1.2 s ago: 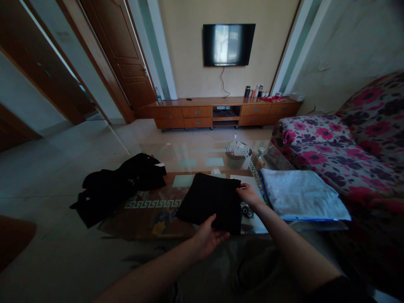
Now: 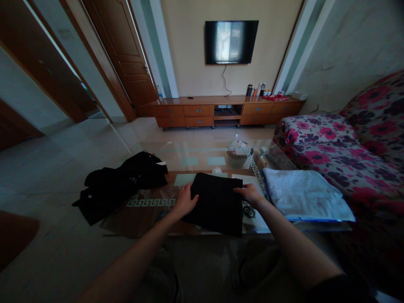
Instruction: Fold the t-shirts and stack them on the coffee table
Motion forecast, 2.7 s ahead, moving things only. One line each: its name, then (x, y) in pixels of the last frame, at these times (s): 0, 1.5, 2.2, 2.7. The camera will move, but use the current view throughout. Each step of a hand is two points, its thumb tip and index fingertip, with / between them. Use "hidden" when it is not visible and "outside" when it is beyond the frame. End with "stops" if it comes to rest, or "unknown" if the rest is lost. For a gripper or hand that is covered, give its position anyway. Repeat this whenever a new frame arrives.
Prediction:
plain black folded t-shirt: (215, 202) (218, 207) (229, 209) (224, 206)
left hand: (198, 195)/(193, 183) (191, 182)/(194, 183) (200, 195)/(205, 192) (195, 183)/(205, 187)
right hand: (233, 190)/(236, 189) (239, 177)/(235, 183) (243, 173)/(237, 182) (241, 184)/(238, 189)

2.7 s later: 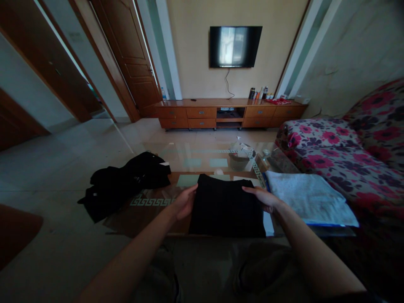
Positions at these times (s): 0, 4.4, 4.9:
plain black folded t-shirt: (227, 207) hidden (303, 201)
left hand: (199, 184)/(209, 187) (218, 214)/(218, 216) (218, 216)/(218, 217)

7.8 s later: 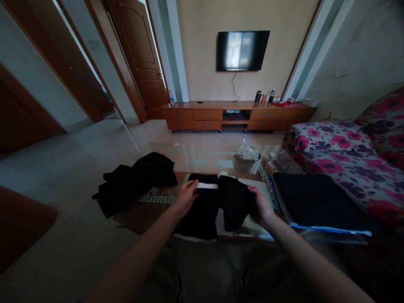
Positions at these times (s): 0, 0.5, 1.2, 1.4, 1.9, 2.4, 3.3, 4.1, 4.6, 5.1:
black t-shirt with red logo and white trim: (213, 205) (224, 211) (224, 216) (223, 216) (218, 216) (220, 207) (223, 207) (226, 213) (228, 202) (230, 200)
left hand: (200, 181)/(199, 183) (202, 182)/(201, 183) (216, 197)/(214, 190) (214, 197)/(210, 193) (205, 183)/(212, 184) (200, 190)/(197, 176) unknown
right hand: (248, 189)/(242, 191) (250, 190)/(251, 183) (239, 189)/(235, 190) (246, 185)/(241, 185) (230, 205)/(229, 200) (257, 182)/(260, 177) (252, 176)/(242, 177) (229, 199)/(227, 198) (240, 186)/(233, 186) (236, 194)/(236, 189)

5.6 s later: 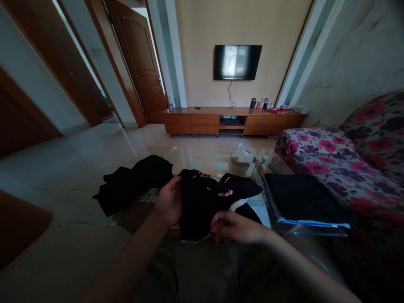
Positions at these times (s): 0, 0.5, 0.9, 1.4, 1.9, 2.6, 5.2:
black t-shirt with red logo and white trim: (207, 202) (201, 223) (193, 252) outside (218, 239) (219, 234) (209, 201)
right hand: (214, 230)/(214, 231) (230, 204)/(223, 192) (223, 297)/(215, 265) (236, 250)/(242, 234) (290, 241)/(278, 227) (320, 191)/(303, 189) (296, 148)/(290, 149)

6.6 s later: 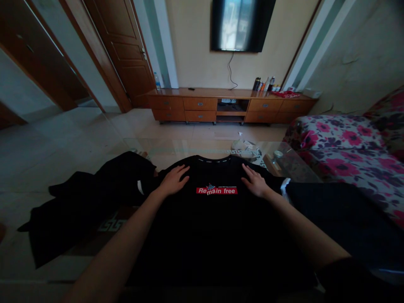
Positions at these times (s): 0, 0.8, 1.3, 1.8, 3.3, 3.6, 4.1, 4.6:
black t-shirt with red logo and white trim: (216, 219) (215, 220) (212, 225) hidden hidden (212, 226) stops
left hand: (188, 177)/(190, 168) (162, 186)/(161, 181) (148, 202)/(147, 206) unknown
right hand: (244, 178)/(243, 166) (249, 192)/(250, 184) (244, 220)/(246, 209) stops

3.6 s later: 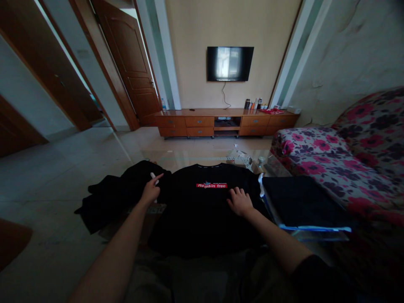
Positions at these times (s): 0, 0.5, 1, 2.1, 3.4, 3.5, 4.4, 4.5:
left hand: (160, 189)/(161, 175) (155, 185)/(153, 180) (162, 188)/(150, 182) (159, 192)/(158, 193) (169, 197)/(164, 188) (168, 199)/(163, 190) (187, 182)/(182, 175) (187, 181)/(181, 174)
right hand: (228, 200)/(230, 194) (228, 200)/(230, 194) (228, 200)/(230, 194) (208, 240)/(202, 220) (207, 239)/(202, 219) unknown

